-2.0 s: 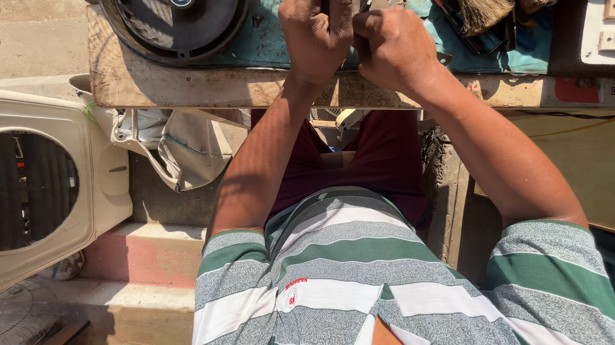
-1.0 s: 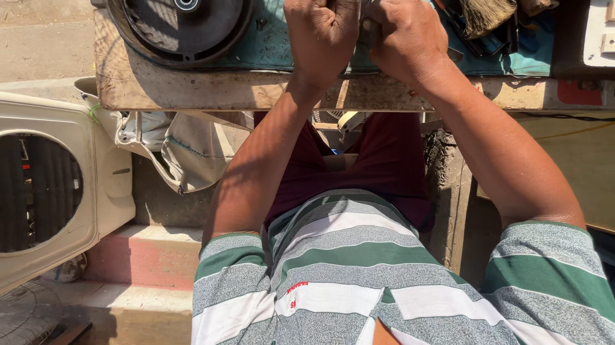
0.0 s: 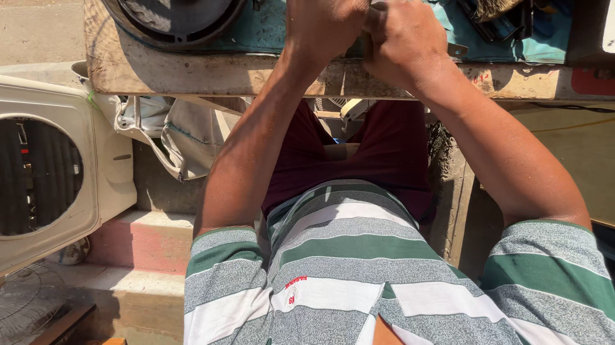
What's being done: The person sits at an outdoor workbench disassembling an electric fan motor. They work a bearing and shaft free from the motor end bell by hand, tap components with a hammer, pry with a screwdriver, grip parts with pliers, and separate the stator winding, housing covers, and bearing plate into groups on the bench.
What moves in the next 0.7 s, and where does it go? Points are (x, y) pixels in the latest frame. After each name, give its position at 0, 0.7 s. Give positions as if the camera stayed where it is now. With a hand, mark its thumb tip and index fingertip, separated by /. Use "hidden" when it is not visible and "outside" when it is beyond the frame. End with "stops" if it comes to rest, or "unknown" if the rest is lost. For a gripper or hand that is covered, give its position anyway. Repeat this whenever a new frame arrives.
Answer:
metal motor ring: (371, 10) (338, 6)
left hand: outside/(354, 9) outside
right hand: (369, 40)/(370, 33) (358, 45)/(353, 37)

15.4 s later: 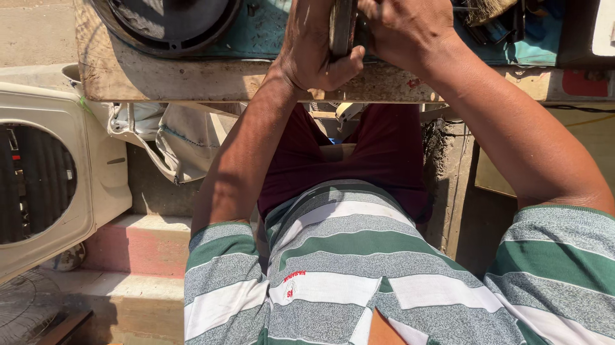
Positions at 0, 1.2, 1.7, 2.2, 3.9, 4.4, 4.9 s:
metal motor ring: (342, 21) (335, 19) (346, 17) (366, 50) (340, 8) (340, 11) (336, 12)
flat metal scraper blade: hidden (459, 20) (459, 22) (453, 34) hidden hidden (465, 21)
left hand: (358, 53)/outside (341, 57)/(353, 22) (339, 57)/(363, 38) outside outside/(352, 14) outside/(353, 22) (353, 17)/outside

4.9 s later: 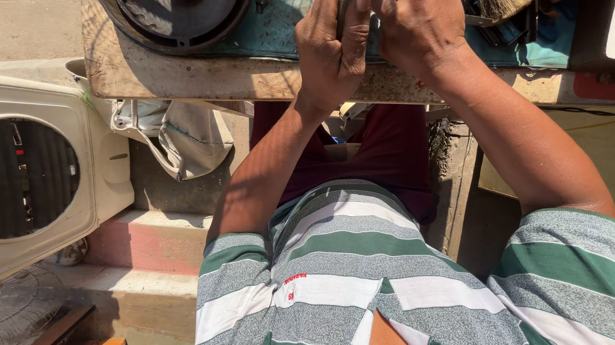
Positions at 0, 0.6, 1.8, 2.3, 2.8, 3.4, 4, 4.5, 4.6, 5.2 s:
metal motor ring: (346, 10) (350, 7) (350, 13) (349, 12) (349, 11) (360, 6) (340, 20) (344, 18) (344, 20) (339, 7)
flat metal scraper blade: (475, 20) (453, 54) (459, 54) hidden hidden (466, 41) (460, 48) (458, 54) (455, 59) outside
left hand: (363, 15)/outside (347, 30)/(349, 20) (354, 34)/(351, 15) outside/(370, 11) outside/(360, 20) (385, 2)/(370, 5) (348, 23)/(342, 23) (349, 34)/(341, 21) (348, 37)/(335, 17) (343, 44)/(339, 38)
right hand: (383, 21)/(381, 6) (373, 51)/(365, 32) (359, 58)/(371, 43) unknown

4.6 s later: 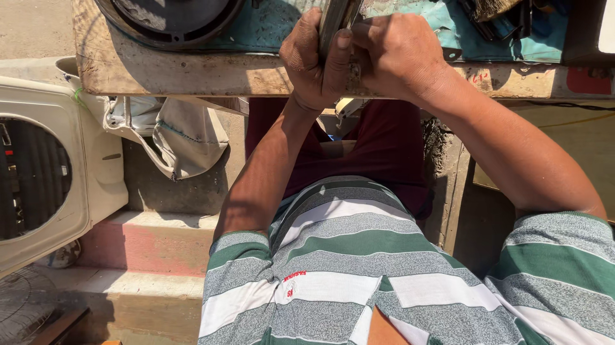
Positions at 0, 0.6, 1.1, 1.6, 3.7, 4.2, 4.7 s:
metal motor ring: (339, 15) (334, 3) (334, 18) (338, 21) outside outside (362, 28)
flat metal scraper blade: (451, 54) outside (455, 51) (362, 53) outside hidden hidden
left hand: (343, 33)/(330, 13) (339, 39)/(334, 34) (328, 69)/(330, 55) (338, 68)/(332, 53) outside outside/(396, 56) outside/(333, 36)
right hand: (361, 42)/(359, 36) (383, 10)/(379, 16) (352, 58)/(360, 41) (357, 59)/(356, 57) unknown

